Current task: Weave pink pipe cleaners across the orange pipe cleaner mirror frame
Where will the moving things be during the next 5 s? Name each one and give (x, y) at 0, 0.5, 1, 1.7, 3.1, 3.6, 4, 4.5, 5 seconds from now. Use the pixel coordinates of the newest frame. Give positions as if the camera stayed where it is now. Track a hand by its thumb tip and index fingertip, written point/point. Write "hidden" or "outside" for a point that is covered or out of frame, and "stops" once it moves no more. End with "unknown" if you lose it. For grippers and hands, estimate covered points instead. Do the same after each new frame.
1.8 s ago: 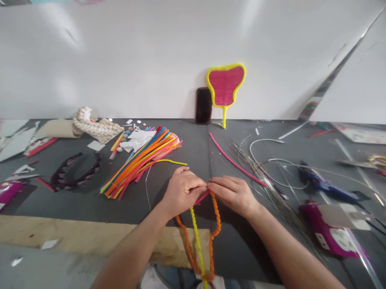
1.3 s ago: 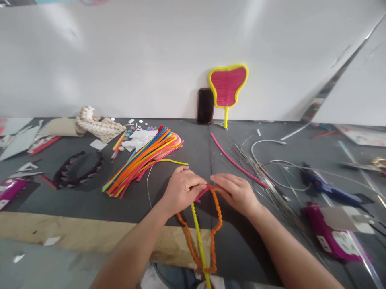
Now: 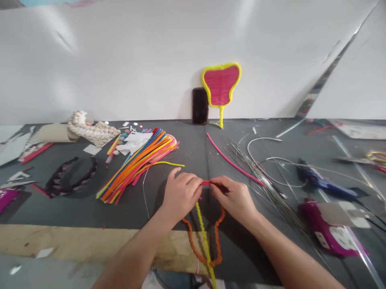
orange pipe cleaner frame with yellow stem: (203, 225) (204, 222) (207, 219) (207, 219) (188, 222) (203, 226) (203, 218) (207, 208) (211, 220)
short bent pink pipe cleaner: (206, 183) (206, 182) (206, 180) (206, 182) (186, 179) (203, 190) (202, 186) (207, 177) (207, 184)
left hand: (200, 184)/(203, 184) (199, 179)/(200, 177) (199, 185)/(199, 183) (200, 182)/(200, 183) (177, 180)/(174, 181) (197, 190)/(194, 191) (193, 175)/(198, 172) (190, 177)/(192, 170) (200, 183)/(201, 178)
right hand: (214, 185)/(209, 185) (212, 182)/(210, 183) (216, 179)/(214, 179) (216, 181)/(212, 180) (203, 193)/(199, 192) (209, 187)/(199, 181) (212, 179)/(208, 179) (221, 170)/(217, 173) (211, 186)/(209, 184)

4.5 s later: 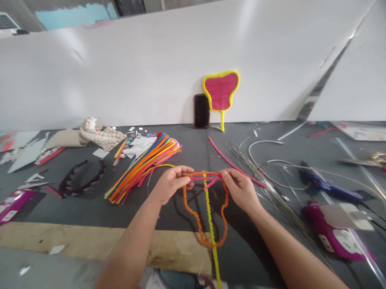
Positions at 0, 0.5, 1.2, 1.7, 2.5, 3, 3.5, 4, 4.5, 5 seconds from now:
orange pipe cleaner frame with yellow stem: (208, 209) (212, 220) (211, 220) (207, 222) (204, 224) (205, 225) (206, 226) (206, 226) (204, 219) (213, 222)
short bent pink pipe cleaner: (208, 179) (208, 186) (207, 185) (210, 199) (209, 204) (209, 205) (211, 203) (210, 204) (209, 194) (214, 193)
left hand: (192, 178)/(194, 172) (202, 184)/(203, 179) (202, 188)/(203, 180) (202, 186)/(204, 187) (204, 187)/(203, 190) (206, 188)/(205, 192) (205, 188)/(205, 191) (207, 189)/(207, 192) (203, 183)/(201, 186) (210, 184)/(208, 187)
right hand: (222, 172)/(218, 175) (212, 187)/(211, 186) (217, 184)/(213, 185) (215, 184)/(210, 182) (212, 189)/(207, 190) (211, 191)/(210, 193) (210, 188)/(213, 190) (214, 191)/(212, 191) (217, 177)/(214, 180) (208, 185)/(211, 194)

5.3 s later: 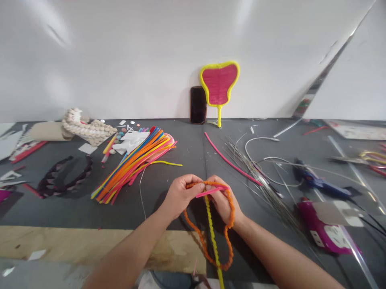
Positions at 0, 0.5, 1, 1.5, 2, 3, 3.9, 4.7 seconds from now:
orange pipe cleaner frame with yellow stem: (210, 223) (208, 225) (208, 226) (206, 226) (204, 224) (196, 211) (197, 212) (189, 208)
short bent pink pipe cleaner: (210, 191) (206, 193) (206, 193) (205, 193) (206, 200) (203, 181) (197, 179) (195, 174)
left hand: (207, 185)/(204, 187) (203, 184)/(200, 188) (202, 184)/(201, 188) (201, 182)/(199, 187) (202, 186)/(200, 190) (201, 182)/(203, 176) (201, 184)/(204, 175) (193, 171)/(195, 170)
right hand: (206, 185)/(207, 192) (207, 185)/(206, 187) (207, 185)/(206, 186) (207, 182)/(206, 183) (205, 182)/(209, 193) (221, 169)/(212, 171) (211, 179)/(209, 179) (215, 176)/(210, 174)

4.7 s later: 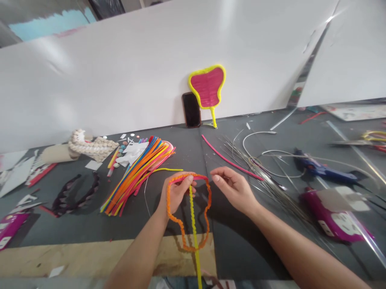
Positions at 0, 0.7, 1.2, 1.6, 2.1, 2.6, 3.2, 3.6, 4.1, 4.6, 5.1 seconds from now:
orange pipe cleaner frame with yellow stem: (192, 212) (202, 215) (208, 212) (210, 214) (209, 216) (209, 215) (213, 222) (213, 222) (211, 221) (210, 219) (203, 209)
short bent pink pipe cleaner: (194, 177) (196, 184) (197, 189) (199, 186) (202, 185) (200, 184) (198, 191) (197, 191) (197, 193) (197, 196) (192, 176)
left hand: (192, 175)/(195, 174) (210, 181)/(208, 188) (183, 180)/(187, 186) (189, 184)/(191, 181) (188, 183)/(190, 180) (190, 183)/(192, 180) (197, 187)/(200, 183) (196, 190)/(199, 182) (195, 188)/(197, 181) (194, 186)/(195, 180) (185, 180)/(187, 174)
right hand: (213, 177)/(209, 176) (213, 184)/(208, 181) (213, 181)/(210, 178) (210, 181)/(208, 179) (219, 168)/(210, 177) (208, 187)/(208, 182) (204, 192)/(201, 195) (203, 197)/(201, 197) (202, 196)/(201, 199) (206, 192)/(200, 190) (210, 93)/(219, 88)

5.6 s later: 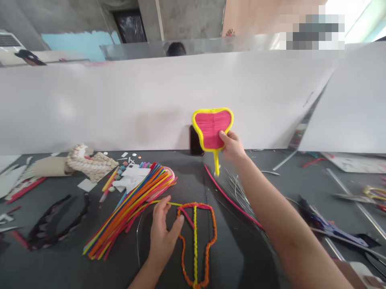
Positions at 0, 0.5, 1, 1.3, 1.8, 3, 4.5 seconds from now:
pink pipe cleaner hand mirror with yellow rim: (213, 130) (170, 197) (183, 208) (186, 203) (187, 205) (185, 208) (185, 209)
left hand: (179, 215)/(171, 198) (178, 212)/(175, 193) (189, 226)/(186, 204) (194, 224)/(189, 201) (194, 220)/(188, 198) (179, 206)/(175, 188) (173, 199)/(169, 190)
right hand: (217, 129)/(217, 129) (183, 208)/(182, 191) (190, 218)/(188, 202) (197, 208)/(196, 195) (197, 210)/(198, 199) (197, 214)/(192, 201) (196, 213)/(194, 202)

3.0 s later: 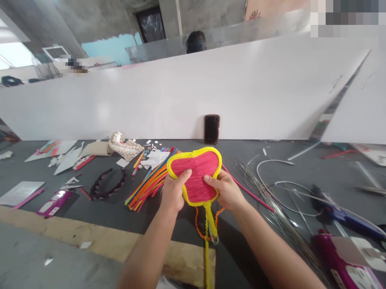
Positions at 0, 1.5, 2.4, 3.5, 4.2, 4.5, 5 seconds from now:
orange pipe cleaner frame with yellow stem: (206, 226) (206, 226) (206, 226) (202, 208) (201, 197) (194, 202) (209, 206)
short bent pink pipe cleaner: (203, 186) (203, 186) (203, 186) (202, 178) (210, 175) (201, 173) (213, 181)
pink pipe cleaner hand mirror with yellow rim: (197, 175) (196, 176) (243, 117) (233, 119) stops
left hand: (192, 170)/(190, 161) (188, 166)/(185, 161) (180, 188)/(179, 182) (188, 179)/(193, 175) (201, 209)/(192, 178) (192, 210)/(187, 178) (189, 196)/(189, 185)
right hand: (205, 176)/(203, 170) (205, 176)/(204, 171) (246, 122)/(247, 120) (215, 176)/(214, 173) (194, 203)/(186, 205) (227, 184)/(223, 177) (221, 182)/(219, 177)

